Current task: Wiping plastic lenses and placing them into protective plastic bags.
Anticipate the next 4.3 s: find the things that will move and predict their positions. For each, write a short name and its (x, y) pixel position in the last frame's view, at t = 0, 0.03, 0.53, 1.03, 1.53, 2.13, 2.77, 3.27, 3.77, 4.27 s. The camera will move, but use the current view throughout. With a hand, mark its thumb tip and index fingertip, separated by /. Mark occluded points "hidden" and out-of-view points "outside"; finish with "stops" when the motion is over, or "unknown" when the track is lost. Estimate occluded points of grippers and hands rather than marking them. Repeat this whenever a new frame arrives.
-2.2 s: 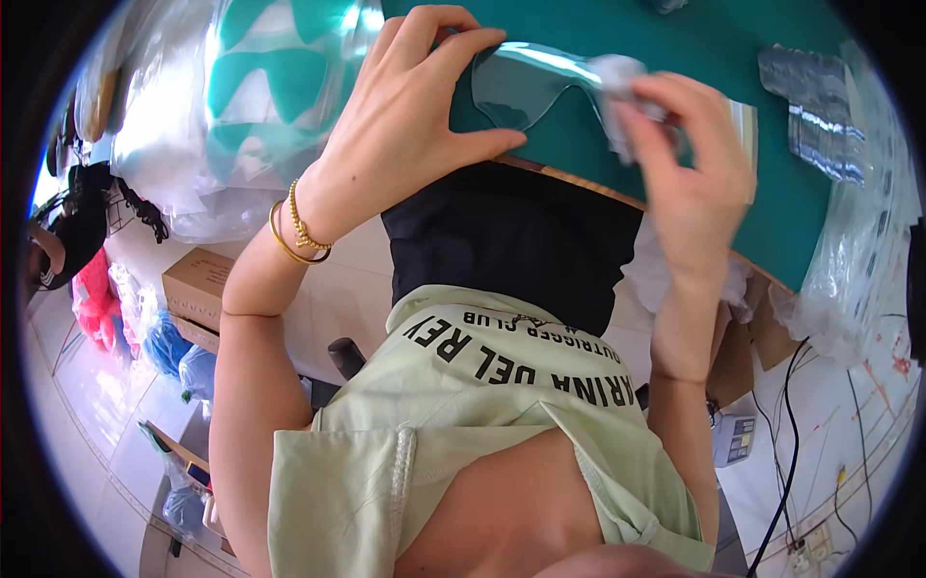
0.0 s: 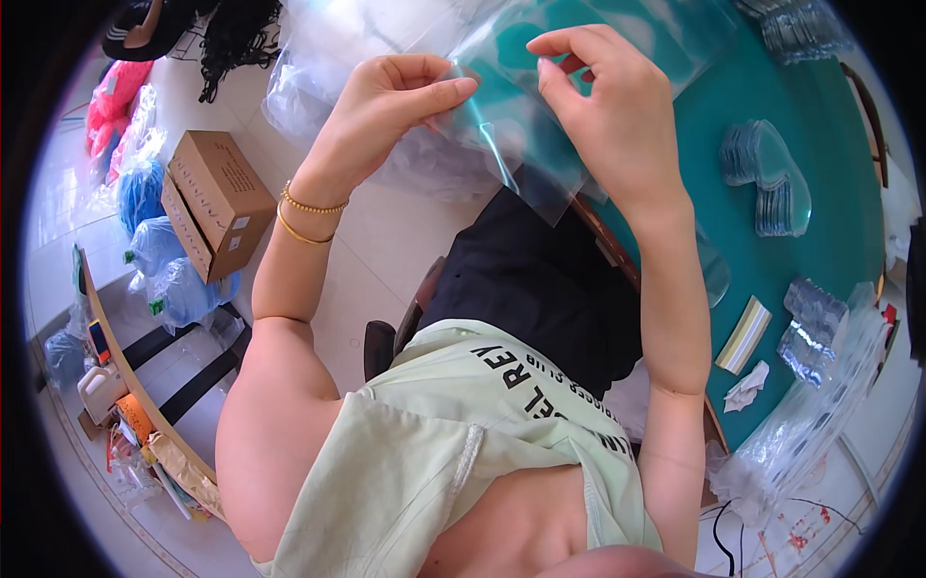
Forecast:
lens-shaped protective film: (514, 123) (513, 125) (499, 146) (752, 176) (661, 322) (696, 255) (695, 250) (682, 247) (693, 246) (698, 249)
clear backing sheet with green films: (543, 101) (541, 104) (555, 82) (554, 97) stops
left hand: (464, 82)/(478, 81) (459, 86)/(473, 86) (462, 113)/(479, 118) (424, 142)/(406, 117) (635, 307)/(636, 282) (666, 230)/(675, 202) (661, 220)/(673, 183) unknown
right hand: (540, 64)/(539, 54) (541, 71)/(540, 61) (491, 122)/(498, 117) (748, 228)/(745, 217) (722, 369)/(723, 337) (733, 297)/(721, 298) (727, 292)/(715, 298) (725, 291)/(714, 297) (721, 288)/(712, 294) (751, 329)/(761, 336)

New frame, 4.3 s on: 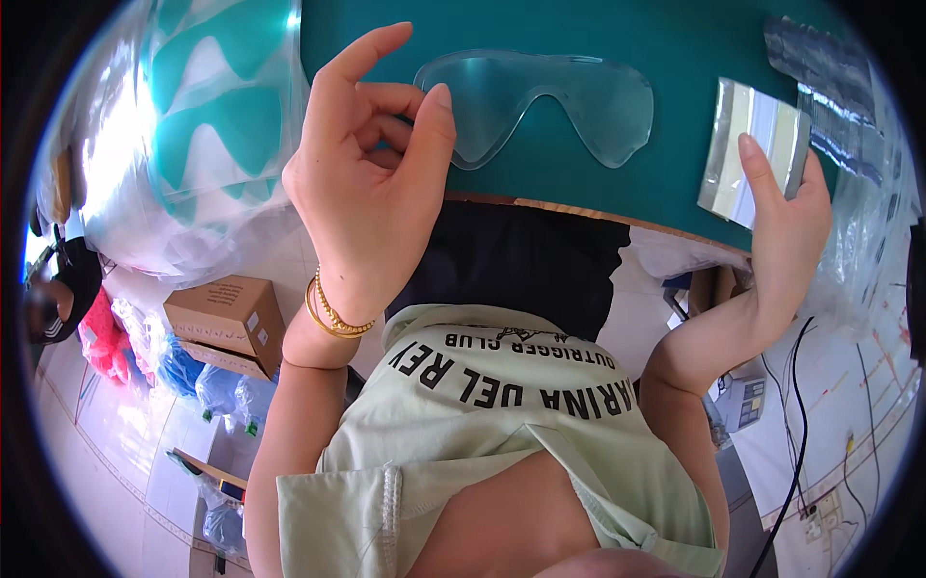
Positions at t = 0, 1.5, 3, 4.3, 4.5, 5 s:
white wiping cloth: (782, 202) (782, 202) (782, 202) (492, 106) (498, 64) (623, 102)
striped squeegee card: (752, 152) (623, 70) (730, 121) stops
clear goggle lens: (541, 78) (541, 78) (641, 33) hidden hidden hidden
clear goggle lens: hidden hidden (855, 85) (450, 93) (469, 93) (541, 72)
lens-shaped protective film: (541, 82) (534, 85) (652, 38) hidden hidden hidden
left hand: (436, 101)/(400, 41) (429, 88)/(383, 18) (583, 25)/outside (458, 149)/(443, 40) (457, 152)/(440, 48) (449, 142)/(428, 43)
right hand: (742, 132)/(766, 129) (632, 37)/(665, 39) unknown

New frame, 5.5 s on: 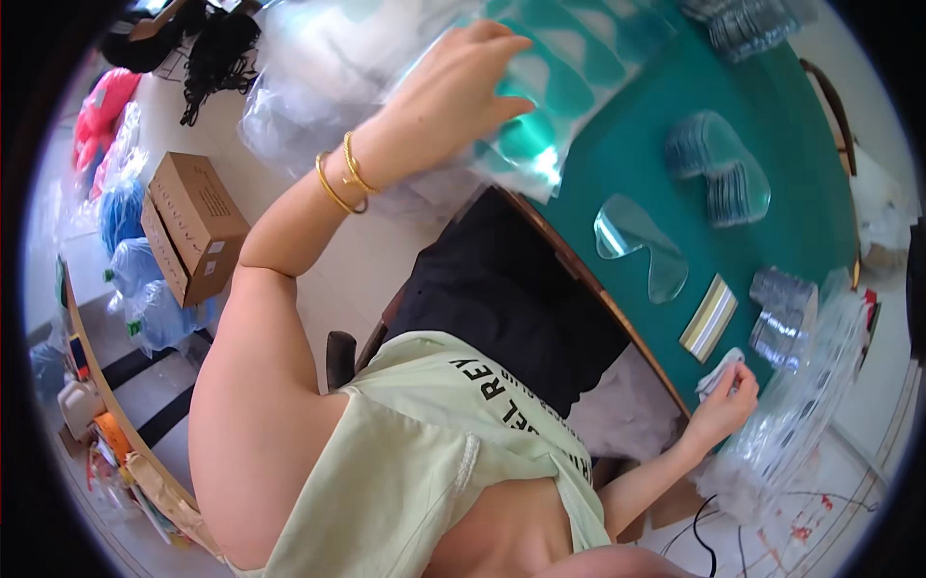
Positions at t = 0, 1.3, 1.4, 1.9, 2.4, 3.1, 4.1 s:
lens-shaped protective film: hidden (460, 126) (463, 127) (480, 135) (682, 99) (618, 316) (641, 242)
clear backing sheet with green films: (550, 87) (496, 96) (499, 97) (504, 111) stops
left hand: (525, 107)/(524, 50) (435, 70)/(442, 94) (441, 77)/(445, 96) (447, 75)/(440, 95) (397, 97)/(392, 99) (611, 277)/(617, 261) (614, 210)/(628, 178)
right hand: (737, 364)/(741, 365) (444, 93)/(463, 85) (452, 88)/(471, 84) (460, 92)/(474, 88) (753, 121)/(743, 118) (687, 339)/(694, 329) (691, 267)/(685, 275)

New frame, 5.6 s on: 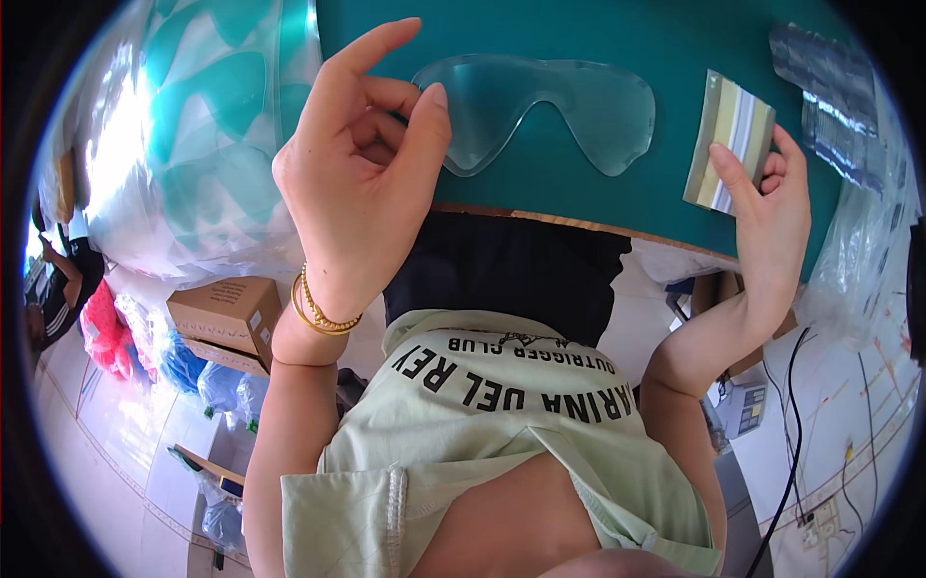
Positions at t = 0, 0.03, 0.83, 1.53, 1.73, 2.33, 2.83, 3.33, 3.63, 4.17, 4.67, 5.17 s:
white wiping cloth: (787, 203) (787, 203) (787, 203) (787, 203) (787, 203) (787, 203) (787, 203) (787, 203) (784, 199) (780, 193) (561, 80) (663, 133)
striped squeegee card: (731, 144) (737, 149) (732, 111) (626, 73) (611, 69) (570, 66) (746, 118) (746, 141) stops
clear goggle lens: (541, 84) (541, 84) (541, 84) (541, 84) (541, 84) (541, 84) (552, 86) outside outside hidden hidden hidden
clear goggle lens: hidden hidden hidden hidden hidden hidden hidden (858, 97) (723, 66) (598, 105) (520, 109) (560, 89)
lens-shaped protective film: (541, 87) (543, 88) (543, 84) (525, 78) (516, 84) (488, 95) (552, 85) outside outside hidden hidden hidden
left hand: (434, 101)/(413, 34) (432, 98)/(412, 32) (437, 95)/(415, 32) (443, 87)/(425, 22) (464, 92)/(434, 14) (413, 126)/(383, 53) (453, 116)/(448, 29) outside unknown
right hand: (732, 136)/(768, 129) (733, 139)/(762, 132) (730, 100)/(740, 88) (625, 59)/(655, 42) (594, 57)/(639, 42) (558, 50)/(610, 34) (743, 110)/(771, 103) unknown

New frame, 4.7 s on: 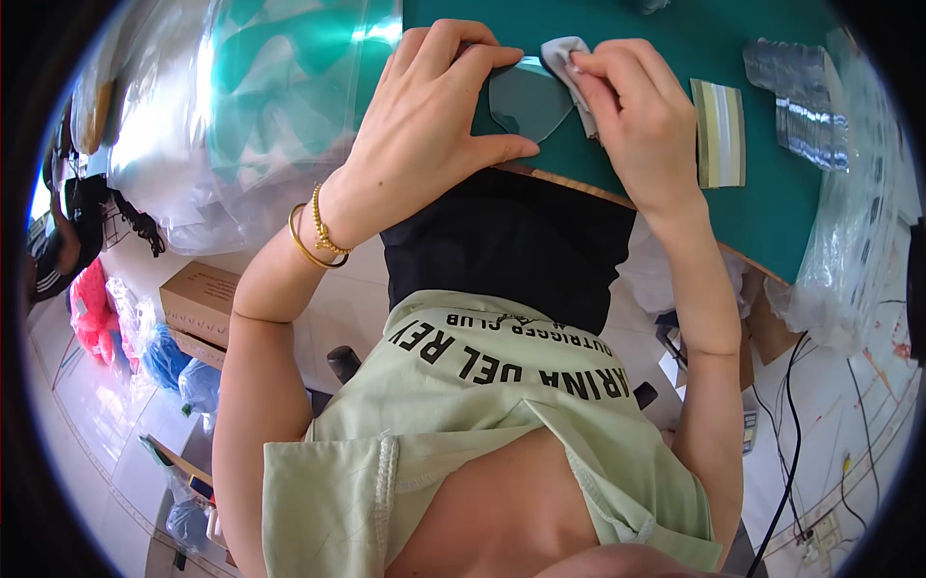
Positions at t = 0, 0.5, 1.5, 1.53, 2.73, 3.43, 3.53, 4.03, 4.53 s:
white wiping cloth: (570, 75) (652, 127) (769, 193) stops
clear goggle lens: (538, 90) (569, 77) hidden hidden (583, 85) stops
lens-shaped protective film: hidden hidden (286, 96) (272, 105) (462, 122) (585, 94) stops
clear backing sheet with green films: (297, 87) (297, 87) (289, 63) (275, 71) (289, 85) stops
left hand: (513, 134)/(508, 55) (520, 132)/(518, 51) (230, 83)/(233, 81) (225, 83)/(231, 80) (416, 130)/(420, 95) (509, 86)/(500, 46) (509, 84)/(497, 41) (510, 83)/(496, 34) (509, 82)/(491, 31)
right hand: (582, 79)/(587, 64) (660, 105)/(670, 116) (235, 70)/(230, 47) (227, 72)/(224, 48) (593, 194)/(655, 124) (672, 146)/(663, 149) (670, 145)/(662, 149) stops

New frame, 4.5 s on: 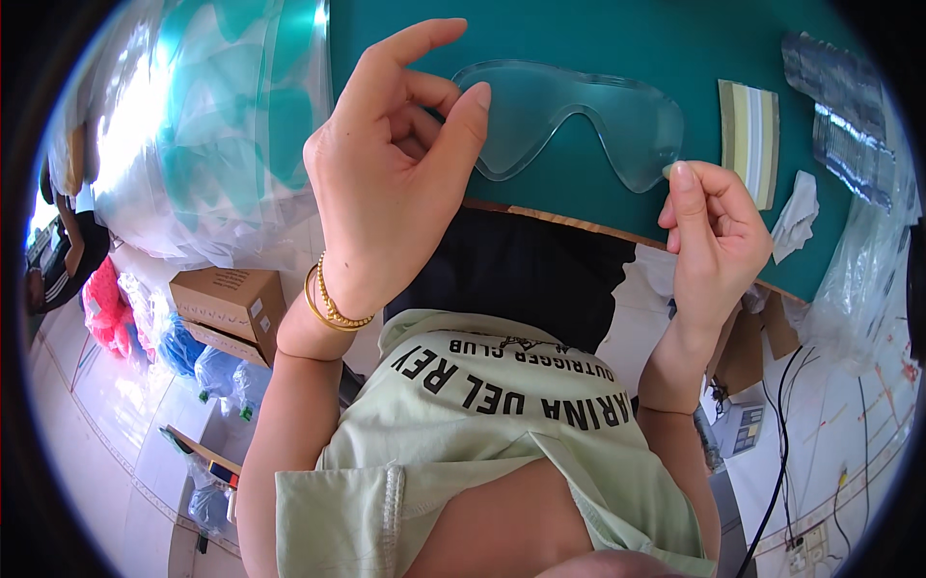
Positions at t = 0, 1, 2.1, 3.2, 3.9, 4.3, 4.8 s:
white wiping cloth: (794, 217) (794, 217) (794, 217) (794, 217) (794, 217) (789, 204) (571, 89)
striped squeegee card: (750, 140) (680, 126) (622, 94) (766, 144) stops
clear goggle lens: (576, 95) (576, 95) (576, 95) (651, 108) hidden hidden hidden
clear goggle lens: hidden hidden hidden (870, 105) (591, 94) (599, 100) (537, 101)
lens-shaped protective film: (576, 101) (572, 98) (526, 108) (646, 103) hidden hidden hidden
left hand: (478, 96)/(451, 31) (474, 92)/(449, 29) (473, 93)/(438, 12) (580, 67)/(578, 29) outside (499, 153)/(507, 41) (505, 160)/(506, 59)
right hand: (678, 166)/(672, 168) (680, 125)/(710, 111) (623, 71)/(677, 79) unknown

